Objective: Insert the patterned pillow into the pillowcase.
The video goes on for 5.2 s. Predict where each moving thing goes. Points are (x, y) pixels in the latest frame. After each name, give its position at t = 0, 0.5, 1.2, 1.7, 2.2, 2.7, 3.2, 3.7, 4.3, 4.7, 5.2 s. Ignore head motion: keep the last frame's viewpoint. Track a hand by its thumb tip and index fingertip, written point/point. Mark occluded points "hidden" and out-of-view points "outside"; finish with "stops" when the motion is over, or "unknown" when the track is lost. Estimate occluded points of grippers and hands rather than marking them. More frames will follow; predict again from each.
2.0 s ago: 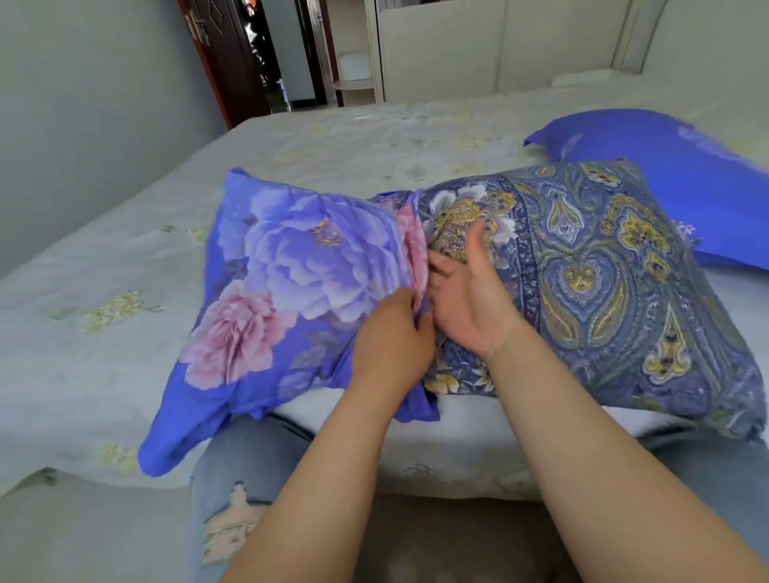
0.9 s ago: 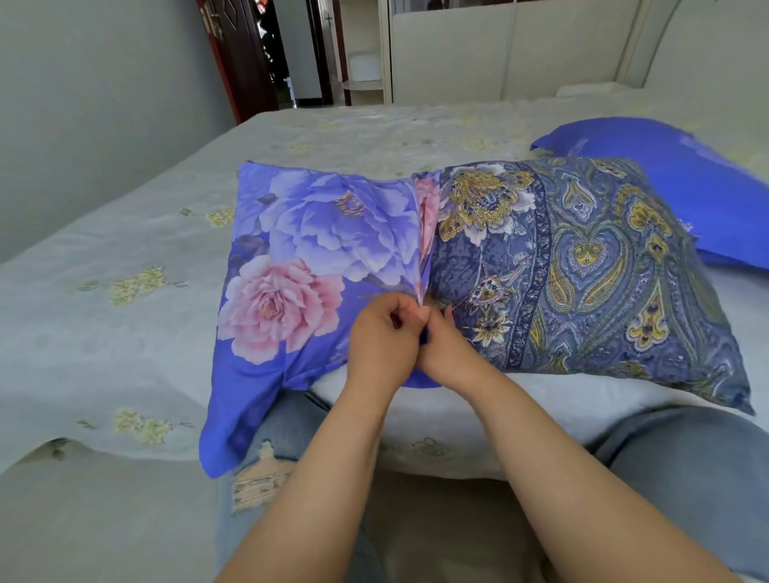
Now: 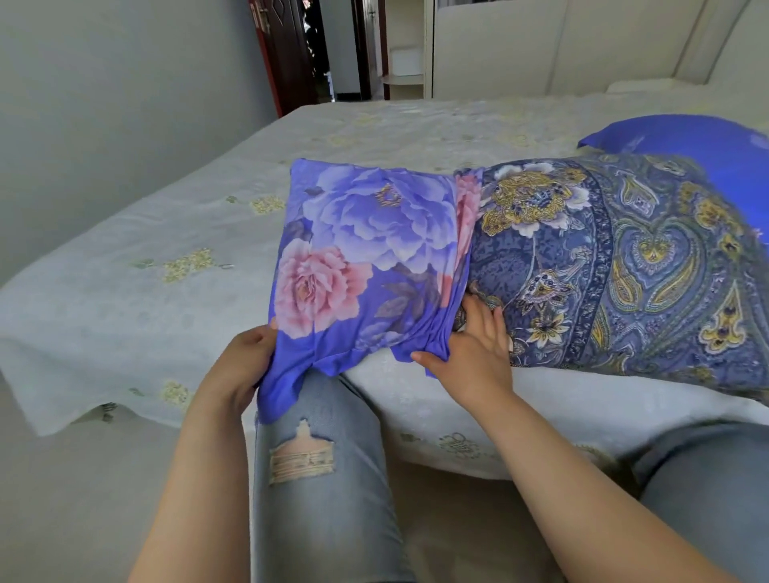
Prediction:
paisley patterned pillow: (589, 264) (627, 246) (652, 229) (683, 269) (648, 302) (484, 384) (507, 401) (513, 406) (499, 438) (527, 484) (525, 489)
blue floral pillowcase: (367, 264) (380, 229) (416, 258) (422, 275) (422, 278) (492, 194) (461, 197) (465, 191) (487, 221) (495, 244) (533, 259)
left hand: (283, 331)/(297, 347) (220, 212)/(242, 220) (231, 274)/(249, 280) (262, 278)/(262, 288) (368, 238)/(351, 243) (485, 231)/(476, 214) (438, 277)/(441, 265) (472, 284)/(463, 227) (457, 288)/(468, 256) (529, 379)/(502, 385) (477, 352)/(493, 323)
right hand: (410, 345)/(424, 310) (500, 292)/(516, 282) (587, 267)/(588, 291) (583, 189)/(620, 181) (578, 233)/(589, 247) (485, 277)/(502, 266) (575, 248)/(580, 231) (571, 242)/(552, 209) (526, 348)/(543, 330) (601, 367)/(592, 327) (561, 406)/(597, 386)

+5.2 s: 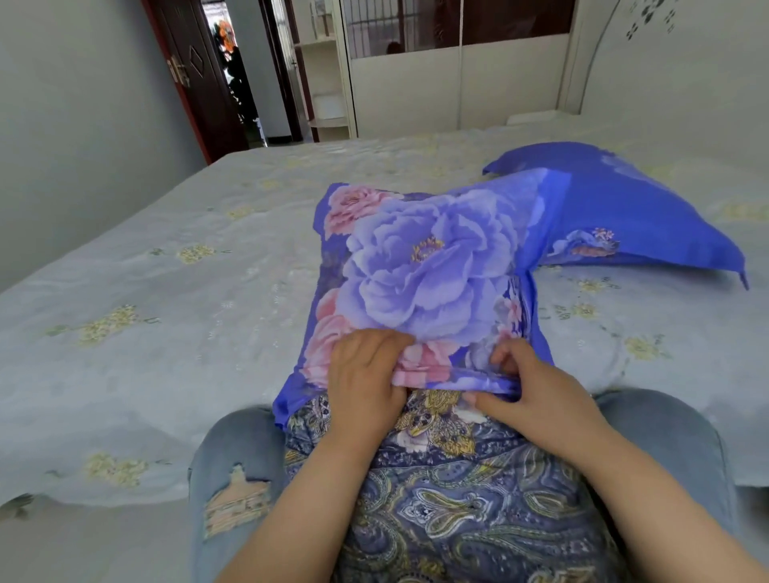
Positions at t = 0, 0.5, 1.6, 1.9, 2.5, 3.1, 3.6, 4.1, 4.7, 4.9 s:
paisley patterned pillow: (445, 481) (439, 459) (398, 388) (407, 394) (399, 381) (417, 388) (426, 412) (440, 436) (404, 316) (405, 327)
blue floral pillowcase: (427, 276) (384, 266) (345, 219) (344, 228) (347, 261) (340, 261) (343, 270) (330, 265) (374, 152) (383, 196)
left hand: (393, 365)/(403, 337) (380, 360)/(367, 375) (385, 204)/(387, 204) (414, 233)/(404, 239) (376, 119)/(369, 132) (247, 121)/(253, 132) (312, 145)/(300, 134) (324, 376)/(292, 358) (324, 216)/(328, 206) (351, 242)/(348, 231)
right hand: (464, 400)/(493, 377) (510, 324)/(499, 303) (435, 274)/(421, 227) (434, 270)/(425, 239) (415, 267)/(405, 250) (476, 265)/(475, 233) (472, 294)/(450, 264) (475, 297)/(470, 286) (468, 201)/(469, 192) (432, 222)/(430, 209)

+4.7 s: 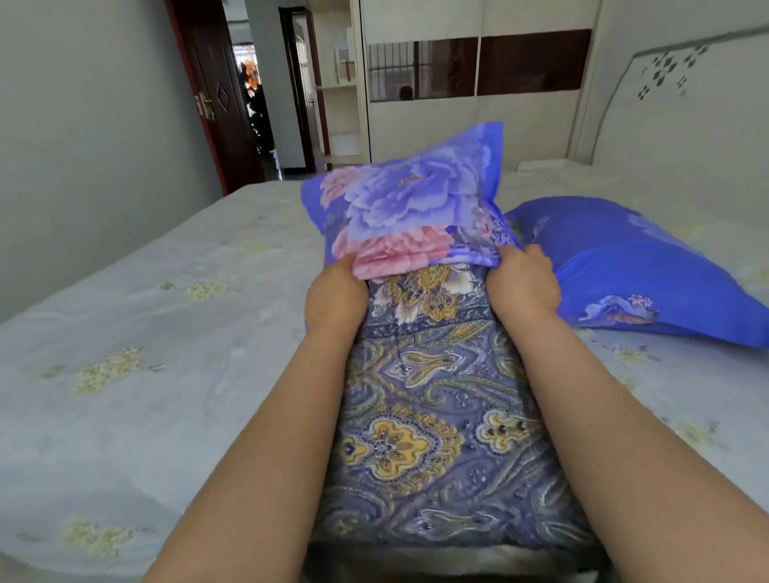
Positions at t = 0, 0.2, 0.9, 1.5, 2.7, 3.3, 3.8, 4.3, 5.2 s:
paisley patterned pillow: (433, 385) (432, 395) (430, 419) (417, 416) (429, 453) (440, 416) (526, 235) (469, 334) (413, 315)
blue floral pillowcase: (408, 210) (413, 252) (419, 266) (405, 254) (398, 292) (412, 266) (333, 176) (326, 282) (344, 246)
left hand: (352, 272)/(356, 261) (376, 298)/(373, 285) (324, 334)/(322, 322) (336, 337)/(343, 340) (336, 385)/(335, 397) (345, 350)/(330, 330) (409, 292)/(410, 272) (402, 307)/(361, 283) (322, 286)/(319, 276)
right hand: (506, 266)/(506, 255) (464, 283)/(461, 268) (531, 347)/(534, 323) (447, 309)/(437, 301) (501, 353)/(506, 351) (514, 306)/(512, 311) (407, 175)/(397, 153) (455, 285)/(501, 264) (387, 361)/(384, 345)

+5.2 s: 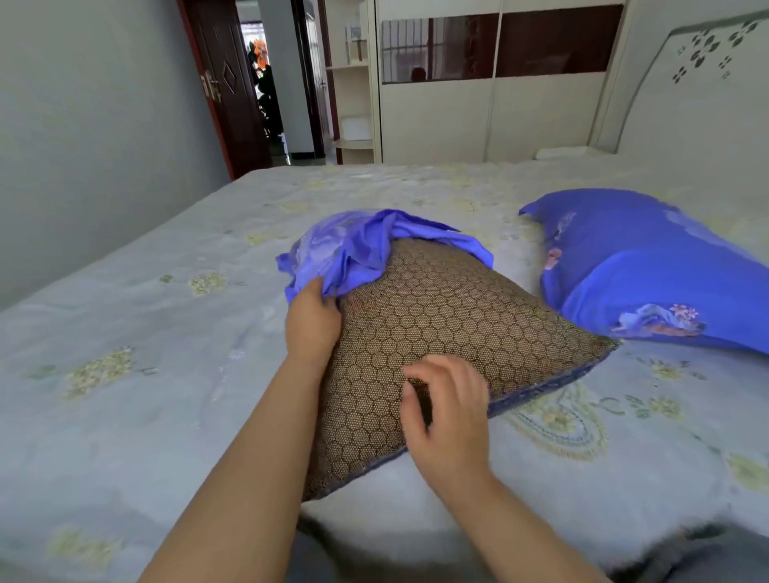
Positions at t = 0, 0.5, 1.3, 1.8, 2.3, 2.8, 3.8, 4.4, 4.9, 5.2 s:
paisley patterned pillow: (433, 331) (471, 335) (474, 383) (460, 398) (520, 393) (467, 386) (398, 397) (382, 434) (318, 429) (346, 466)
blue floral pillowcase: (354, 246) (355, 302) (384, 307) (426, 304) (426, 303) (444, 295) (431, 307) (408, 329) (401, 325) (390, 323)
left hand: (329, 291)/(326, 279) (363, 397)/(349, 396) (394, 400)/(383, 328) (415, 400)/(430, 324) (505, 424)/(468, 353) (436, 331)/(438, 278) (351, 374)/(360, 333) (368, 425)/(349, 427) (298, 430)/(284, 410) (285, 426)/(279, 426)
right hand: (403, 388)/(400, 370) (372, 389)/(369, 366) (520, 314)/(492, 289) (503, 387)/(503, 350) (584, 322)/(578, 301) (565, 365)/(555, 361) (432, 388)/(442, 339) (389, 397)/(362, 350) (327, 395)/(316, 383) (295, 424)/(311, 437)

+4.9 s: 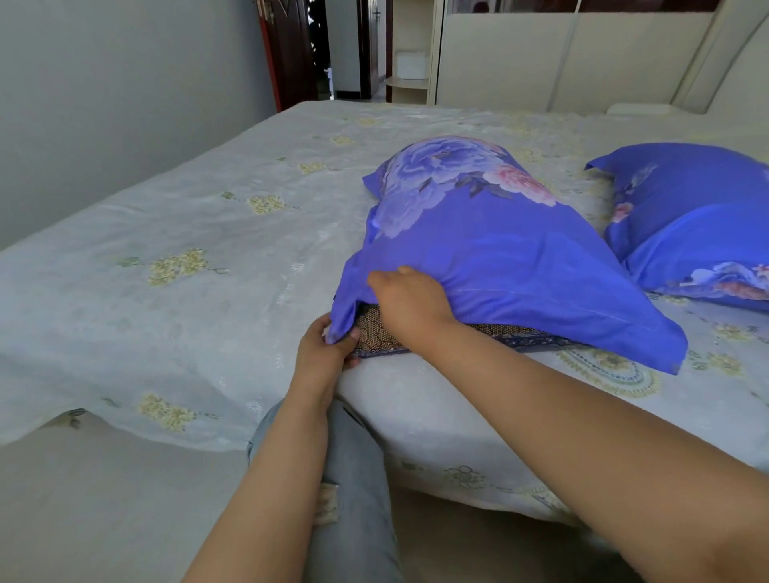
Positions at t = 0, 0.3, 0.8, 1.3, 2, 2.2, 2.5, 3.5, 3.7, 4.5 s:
paisley patterned pillow: (379, 334) (402, 369) (527, 344) (517, 351) (502, 360) (495, 363) hidden hidden hidden hidden
blue floral pillowcase: (469, 246) (459, 242) (433, 255) (430, 259) (447, 261) (440, 259) (458, 261) (458, 260) (480, 252) (475, 250)
left hand: (358, 333)/(345, 316) (348, 328)/(342, 327) (350, 314)/(353, 319) (360, 338)/(346, 321) (361, 359)/(372, 310) (365, 364)/(381, 321) (427, 295)/(415, 271) (531, 409)/(556, 328) (543, 352)/(535, 300) (439, 335)/(392, 303)
right hand: (392, 303)/(382, 291) (361, 325)/(372, 340) (391, 372)/(395, 371) (398, 384)/(416, 399) (515, 264)/(500, 292) (498, 274)/(490, 290) (524, 331)/(523, 322) (652, 311)/(657, 299) (660, 359)/(658, 346) (526, 355)/(573, 268)

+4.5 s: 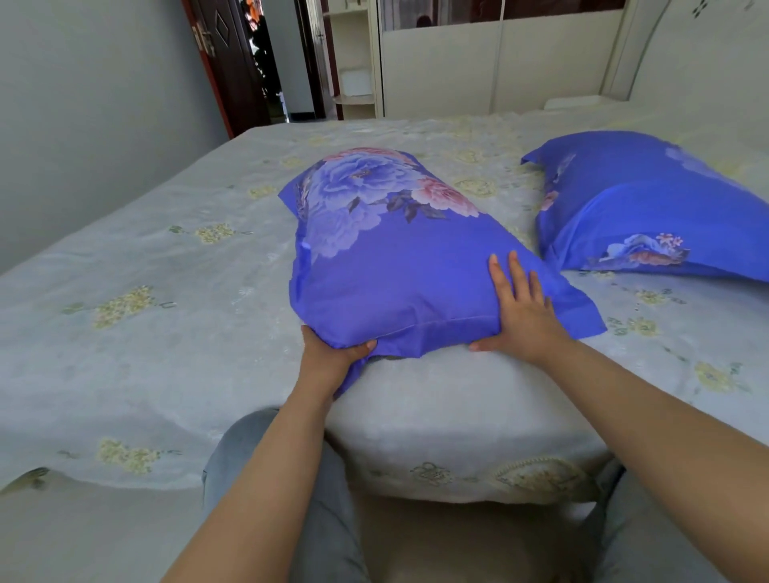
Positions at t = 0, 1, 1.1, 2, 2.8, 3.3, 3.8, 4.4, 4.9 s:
paisley patterned pillow: hidden (437, 252) (435, 252) (427, 286) (430, 301) (439, 286) (439, 298) (434, 305) (433, 298)
blue floral pillowcase: (402, 252) (383, 178) (379, 178) (391, 183) (400, 195) (406, 179) (421, 181) (437, 181) (422, 190)
left hand: (377, 337)/(335, 312) (402, 295)/(404, 275) (394, 287)/(405, 273) (388, 221)/(386, 219) (323, 264)/(318, 261) (381, 208)/(379, 212) (416, 242)/(387, 245) (378, 239)/(381, 246) (374, 265)/(371, 267)
right hand: (464, 344)/(493, 257) (399, 331)/(398, 342) (392, 303)/(395, 306) (422, 214)/(429, 204) (509, 254)/(510, 256) (494, 218)/(491, 217) (451, 235)/(476, 236) (465, 253)/(473, 266) (490, 262)/(493, 260)

